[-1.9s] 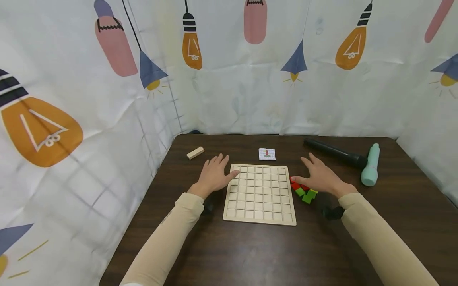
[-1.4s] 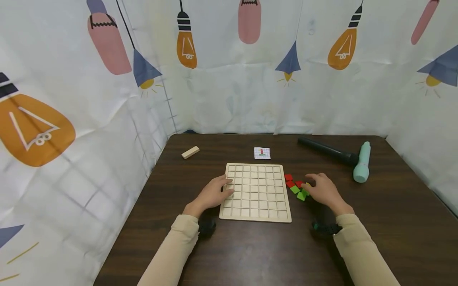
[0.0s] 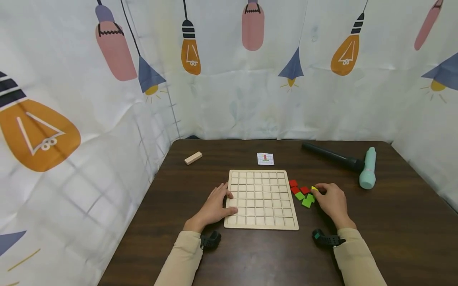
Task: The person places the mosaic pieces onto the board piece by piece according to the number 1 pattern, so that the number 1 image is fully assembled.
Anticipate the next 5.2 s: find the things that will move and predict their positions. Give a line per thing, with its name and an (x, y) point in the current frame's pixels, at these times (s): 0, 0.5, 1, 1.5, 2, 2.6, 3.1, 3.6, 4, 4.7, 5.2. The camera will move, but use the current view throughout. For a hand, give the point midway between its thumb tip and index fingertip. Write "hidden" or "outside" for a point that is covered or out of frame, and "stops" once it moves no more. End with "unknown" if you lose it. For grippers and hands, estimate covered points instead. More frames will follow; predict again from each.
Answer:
yellow mosaic piece: (314, 188) (310, 186) (308, 185) (310, 185) (309, 183) (282, 180) (259, 182) (251, 181) stops
right hand: (310, 190) (312, 192) (306, 186) (308, 187) (306, 186) (278, 183) (254, 185) (245, 184) (245, 183) (244, 182) (259, 182)

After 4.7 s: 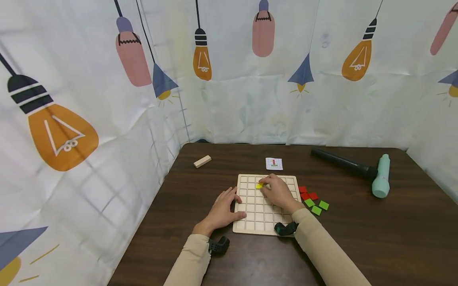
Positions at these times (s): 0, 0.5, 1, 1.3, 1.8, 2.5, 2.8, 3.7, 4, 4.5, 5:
red square mosaic piece: (303, 190) (303, 190) (303, 190) (303, 190) (303, 190) (302, 188) (303, 187) (303, 185) (304, 184) (295, 183) (278, 186)
right hand: (253, 187) (268, 187) (289, 183) (299, 184) (301, 186) (299, 188) (300, 187) (301, 187) (302, 186) (292, 185) (274, 189)

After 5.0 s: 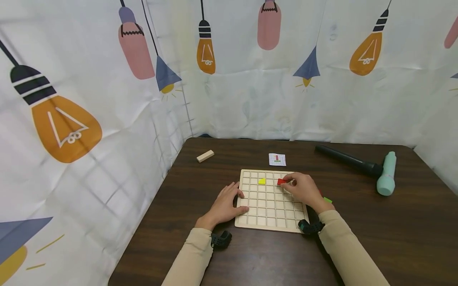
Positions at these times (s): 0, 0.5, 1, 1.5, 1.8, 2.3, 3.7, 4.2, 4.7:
red square mosaic piece: (281, 182) (272, 181) stops
right hand: (277, 185) (266, 184) (265, 183) (264, 183) (265, 182) (291, 181) (312, 192) (312, 194) (312, 189)

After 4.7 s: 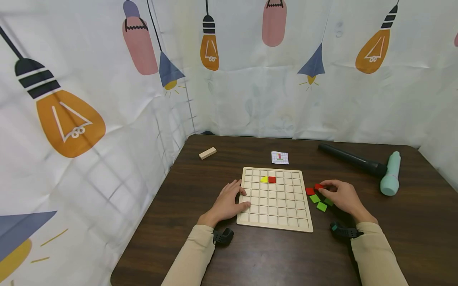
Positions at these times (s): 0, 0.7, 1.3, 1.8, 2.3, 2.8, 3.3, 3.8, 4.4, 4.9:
red square mosaic piece: (319, 187) (298, 182) (283, 182) (277, 185) (274, 187) stops
right hand: (315, 188) (293, 184) (276, 185) (271, 186) (267, 188) (266, 189) (267, 189) (281, 183) (302, 183) (310, 186)

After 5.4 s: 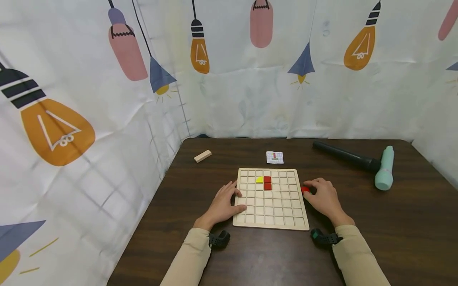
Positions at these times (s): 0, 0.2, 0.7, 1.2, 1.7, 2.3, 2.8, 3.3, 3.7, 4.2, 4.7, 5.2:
red square mosaic piece: (305, 189) (305, 189) (309, 189) (310, 189) (302, 185) (289, 189) (280, 192) (274, 194) (269, 194) stops
right hand: (300, 189) (298, 189) (303, 190) (305, 190) (298, 187) (282, 192) (272, 195) (267, 196) (263, 196) (262, 196) (262, 195) (264, 193)

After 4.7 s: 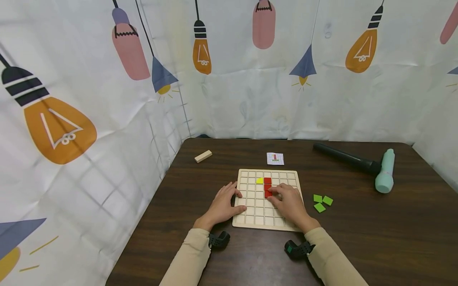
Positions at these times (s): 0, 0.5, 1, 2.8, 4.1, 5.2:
green square mosaic piece: (318, 198) (318, 198) hidden (318, 197) (304, 190) (272, 198)
right hand: (262, 196) (265, 194) (284, 188) (316, 198) (301, 193) (265, 201)

